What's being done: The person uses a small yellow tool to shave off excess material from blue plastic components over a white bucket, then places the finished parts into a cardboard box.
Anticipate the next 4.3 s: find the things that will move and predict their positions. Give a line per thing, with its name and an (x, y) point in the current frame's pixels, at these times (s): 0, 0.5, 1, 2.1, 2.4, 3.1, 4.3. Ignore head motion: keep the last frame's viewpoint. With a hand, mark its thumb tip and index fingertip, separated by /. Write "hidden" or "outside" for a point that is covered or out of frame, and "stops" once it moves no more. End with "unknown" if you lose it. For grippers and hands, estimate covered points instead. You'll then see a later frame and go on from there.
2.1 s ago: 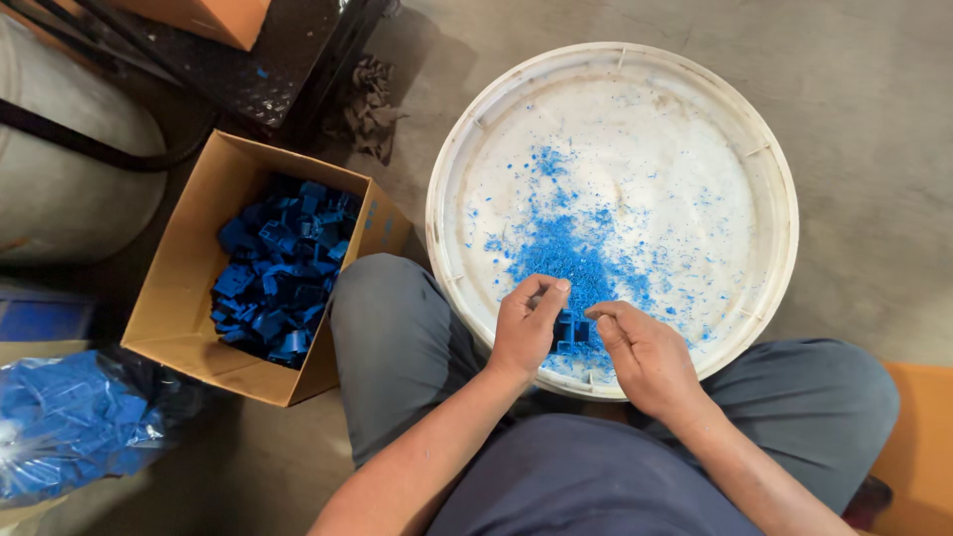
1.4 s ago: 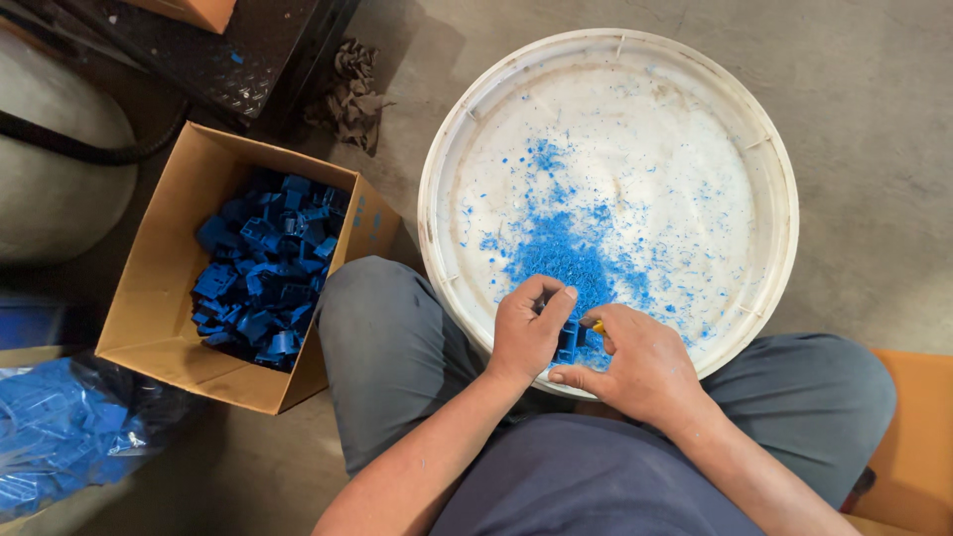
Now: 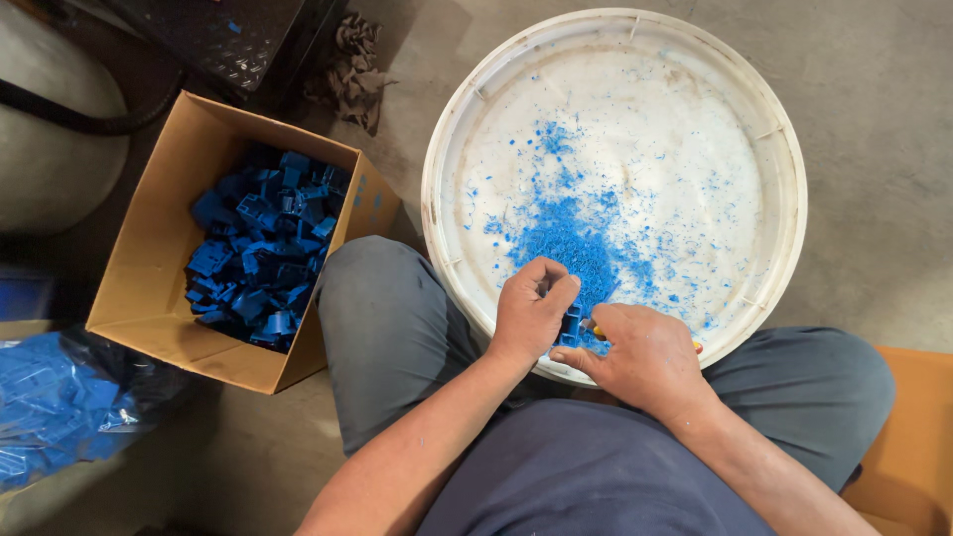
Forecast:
blue plastic component: (573, 326) (573, 325) (573, 323) (581, 306) (580, 308) (583, 311) (577, 315)
small yellow deburring tool: (599, 331) (599, 331) (596, 340) (620, 303) (618, 306) (615, 309) (610, 319)
right hand: (558, 359)/(604, 339) (558, 357)/(597, 336) (556, 357)/(607, 353) (580, 334)/(615, 310) (578, 330)/(613, 311) (575, 332)/(611, 310) (575, 330)/(612, 332)

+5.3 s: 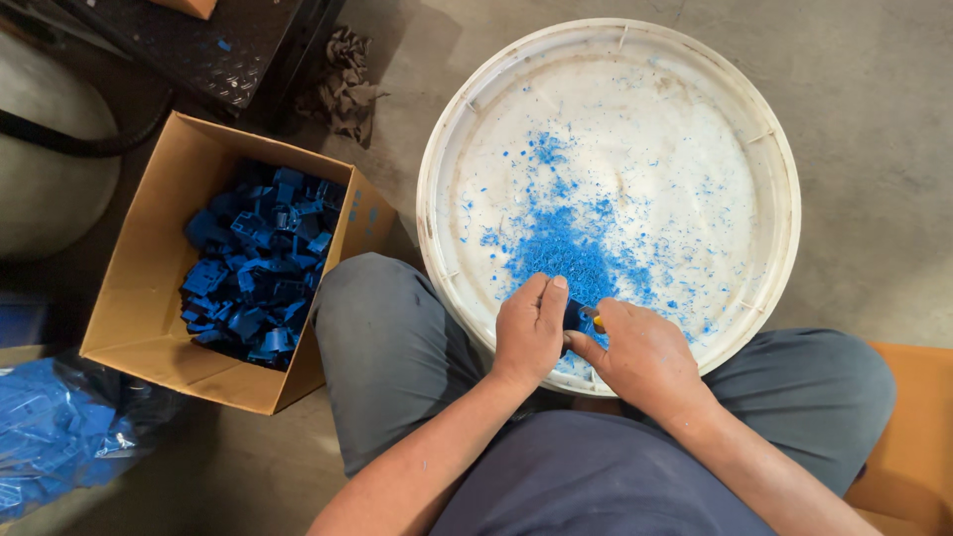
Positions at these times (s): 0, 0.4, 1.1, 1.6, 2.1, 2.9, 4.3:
small yellow deburring tool: (597, 320) (597, 331) (615, 328) (613, 333) (622, 314) (607, 324) (600, 330)
left hand: (561, 279)/(552, 310) (557, 276)/(553, 305) (574, 309)/(573, 300) (575, 306)/(573, 299) (576, 290)/(575, 290) (583, 290)/(579, 309) (580, 288)/(576, 304)
right hand: (571, 341)/(603, 325) (569, 340)/(605, 346) (577, 342)/(617, 345) (577, 336)/(616, 350) (583, 338)/(613, 317) (566, 380)/(606, 328) (561, 366)/(599, 333)

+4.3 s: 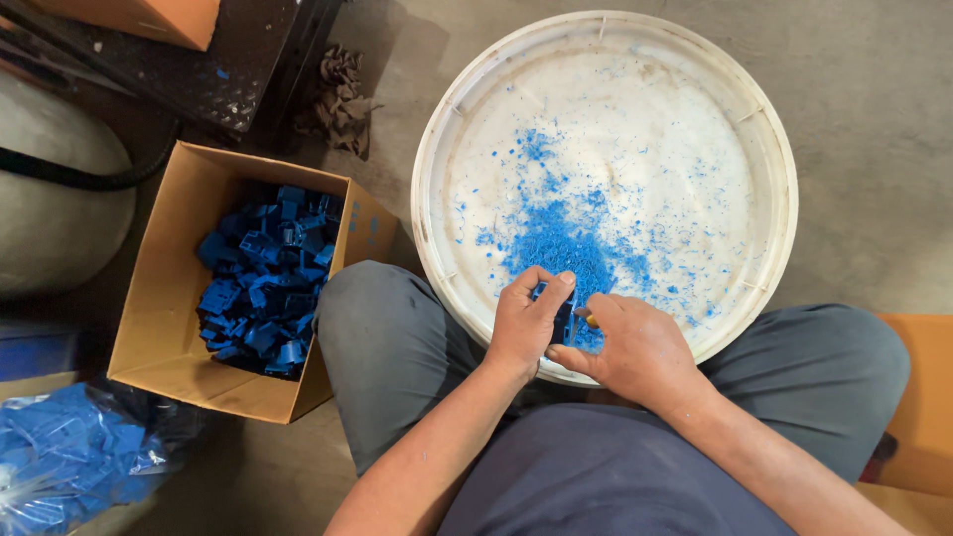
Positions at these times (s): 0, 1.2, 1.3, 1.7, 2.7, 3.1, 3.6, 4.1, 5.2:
blue plastic component: (563, 317) (556, 318) (556, 319) (556, 318) (548, 299) (555, 298) (558, 298) (555, 297) (546, 297)
left hand: (568, 279)/(566, 295) (560, 273)/(559, 293) (560, 274)/(559, 293) (560, 273)/(559, 292) (530, 259)/(532, 273) (527, 267)/(530, 272) (529, 268)/(533, 274) stops
right hand: (554, 356)/(591, 322) (551, 359)/(585, 316) (551, 360)/(585, 318) (551, 357)/(584, 317) (553, 343)/(592, 339) (561, 328)/(601, 330) (562, 323)/(599, 335) (581, 317)/(594, 330) (569, 343)/(583, 308)

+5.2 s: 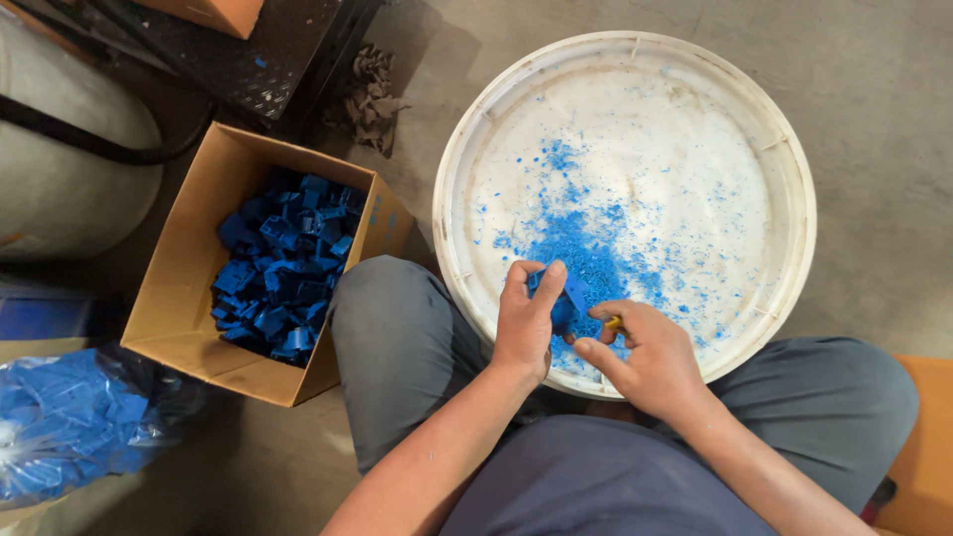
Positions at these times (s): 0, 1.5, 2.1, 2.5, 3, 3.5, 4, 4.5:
left hand: (556, 268)/(547, 274) (574, 276)/(557, 286) (569, 271)/(552, 287) stops

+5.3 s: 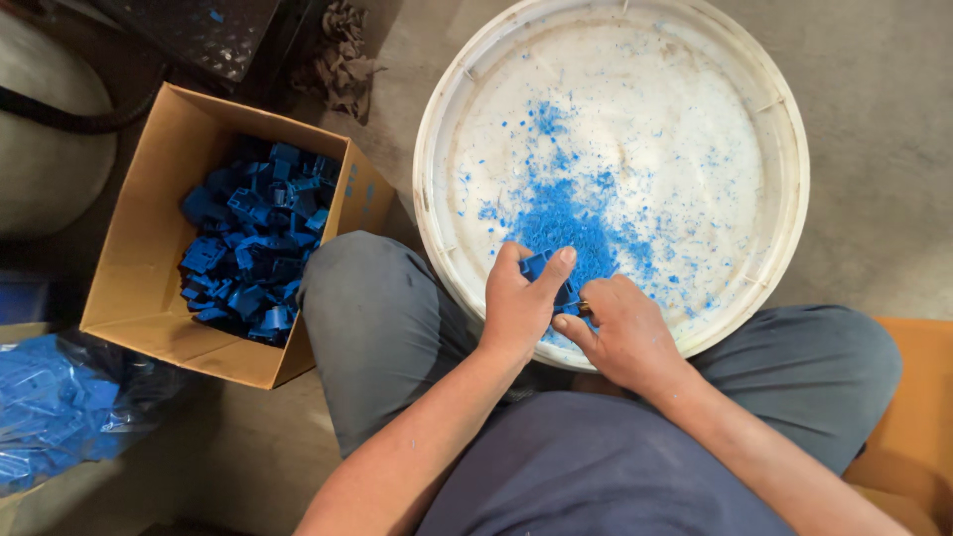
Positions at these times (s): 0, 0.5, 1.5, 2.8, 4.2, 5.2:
blue plastic component: (557, 286) (550, 280) (567, 295) (580, 294) (581, 324) (580, 326)
small yellow deburring tool: (585, 308) (599, 295) (601, 311) (614, 313) (601, 313) (600, 318)
left hand: (571, 254)/(545, 268) (561, 245)/(543, 262) (578, 259)/(559, 269) (566, 264)/(586, 269) (583, 278)/(585, 276) (582, 279)/(584, 274)
right hand: (556, 327)/(585, 312) (560, 330)/(592, 298) (560, 341)/(597, 316) (568, 330)/(601, 311) (562, 367)/(594, 316) (561, 357)/(601, 327)

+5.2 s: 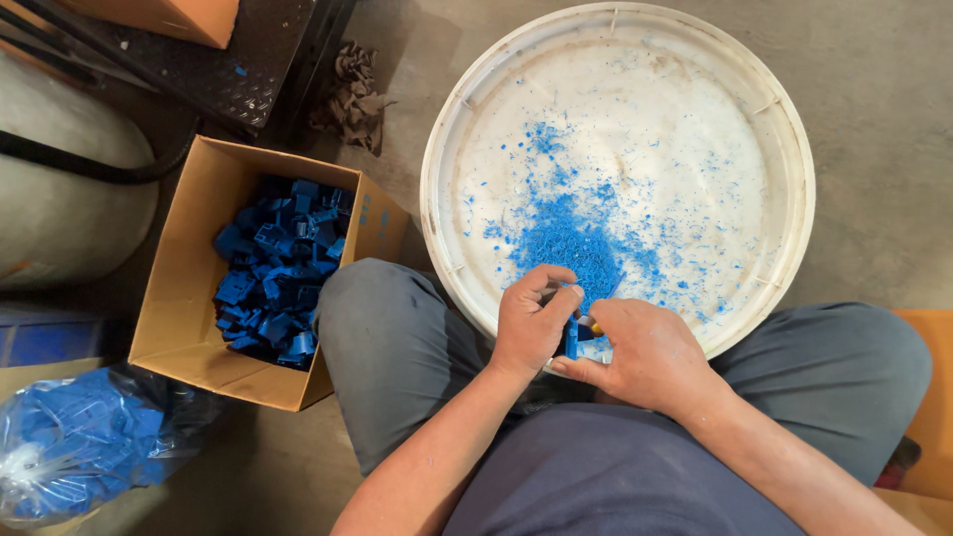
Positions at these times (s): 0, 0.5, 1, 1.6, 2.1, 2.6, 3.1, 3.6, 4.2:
blue plastic component: (578, 337) (574, 327) (577, 332) (577, 334) (576, 333) (574, 329) (573, 330) (572, 323) (572, 311)
small yellow deburring tool: (596, 328) (594, 343) (593, 326) (595, 335) (592, 327) (593, 344) (595, 339) (591, 345) (608, 299)
left hand: (578, 291)/(579, 286) (573, 286)/(572, 276) (575, 289)/(576, 277) (576, 290)/(576, 276) (577, 290)/(577, 278) (574, 288)/(575, 275) (574, 287)/(573, 275) (565, 280)/(567, 272) (559, 266)/(567, 289)
right hand: (559, 368)/(598, 336) (559, 360)/(599, 351) (554, 369)/(589, 330) (555, 366)/(599, 344) (554, 367)/(590, 335) (555, 362)/(604, 354) (554, 362)/(601, 347) (557, 356)/(598, 349) (572, 342)/(599, 302)

